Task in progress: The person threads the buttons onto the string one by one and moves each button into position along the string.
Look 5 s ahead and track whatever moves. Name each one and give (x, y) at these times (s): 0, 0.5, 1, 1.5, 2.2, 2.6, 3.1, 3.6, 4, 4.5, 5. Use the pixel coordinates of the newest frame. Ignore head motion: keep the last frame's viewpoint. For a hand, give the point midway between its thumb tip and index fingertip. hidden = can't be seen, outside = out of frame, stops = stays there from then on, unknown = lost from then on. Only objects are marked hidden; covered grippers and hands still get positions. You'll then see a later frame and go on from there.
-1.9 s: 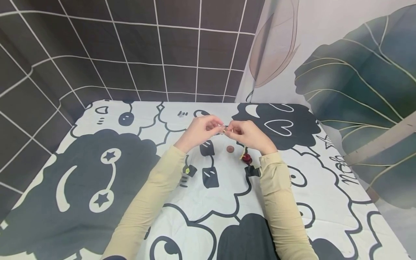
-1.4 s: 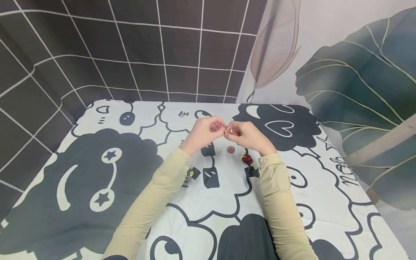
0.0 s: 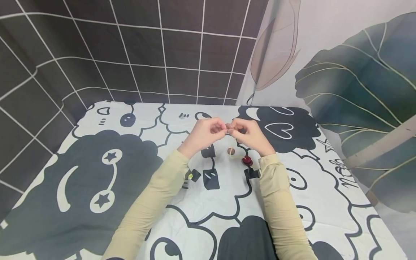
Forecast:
pale yellow string: (246, 152) (233, 141) (244, 142) (233, 136) (234, 136) (237, 148) (243, 149) (246, 152) (246, 154) (240, 159) (242, 157)
brown button: (229, 130) (232, 129) (242, 134) (246, 151) (242, 157) stops
brown button: (231, 151) (231, 151) (231, 151) (231, 151) (231, 151) (231, 151) (231, 151) (232, 151) (229, 147) (225, 141) (221, 135)
left hand: (228, 131) (226, 135) (219, 132) (216, 133) (220, 133) (223, 131) (227, 134) (235, 147) (236, 152) (233, 149) (228, 138)
right hand: (233, 132) (234, 127) (246, 133) (250, 153) (248, 140) (227, 132) (234, 135) (237, 141) (233, 142) (230, 144) (232, 141)

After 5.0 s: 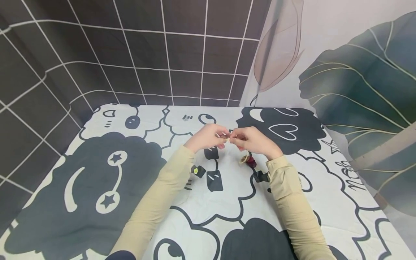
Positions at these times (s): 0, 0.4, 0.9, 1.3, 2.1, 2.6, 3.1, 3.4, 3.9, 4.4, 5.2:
pale yellow string: (245, 159) (247, 157) (247, 158) (247, 158) (247, 157) (247, 158) (242, 155) (236, 137) (237, 137) (240, 140) (251, 143)
brown button: (224, 136) (223, 136) (223, 136) (223, 136) (227, 136) (229, 136) (234, 135) (244, 142) (244, 154) (243, 159) (243, 159)
left hand: (231, 140) (229, 138) (228, 138) (229, 139) (233, 141) (232, 136) (230, 134) (229, 133) (230, 126) (232, 126) (240, 127)
right hand: (234, 142) (235, 140) (235, 141) (236, 141) (232, 140) (233, 140) (238, 137) (247, 143) (249, 155) (245, 135) (247, 132)

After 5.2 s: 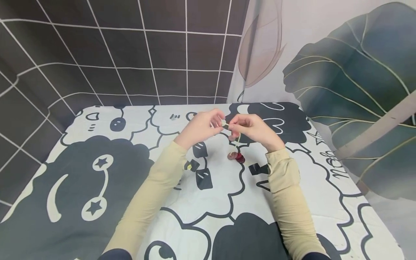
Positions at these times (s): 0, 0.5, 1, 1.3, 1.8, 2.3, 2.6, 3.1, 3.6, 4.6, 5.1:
pale yellow string: (237, 140) (241, 146) (244, 146) (246, 146) (244, 144) (238, 149) (237, 149) (237, 149) (236, 150) (230, 146) (229, 145)
brown button: hidden hidden hidden (227, 133) (217, 131) (211, 131) (211, 132) stops
left hand: (226, 124) (236, 136) (234, 139) (234, 139) (224, 130) (216, 130) (217, 132) (217, 132) (219, 133) (219, 132) (218, 129)
right hand: (233, 129) (239, 133) (240, 136) (241, 136) (235, 134) (223, 135) (223, 136) (224, 136) (222, 136) (222, 133) (218, 132)

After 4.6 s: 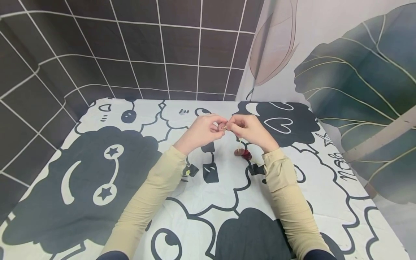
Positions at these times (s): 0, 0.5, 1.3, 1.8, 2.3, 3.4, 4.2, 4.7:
brown button: (222, 126) (224, 126) (225, 127) (225, 126) (225, 124) (225, 122) (226, 125) (232, 125)
left hand: (228, 128) (227, 125) (227, 125) (225, 128) (228, 124) (231, 123) (227, 122) (220, 125)

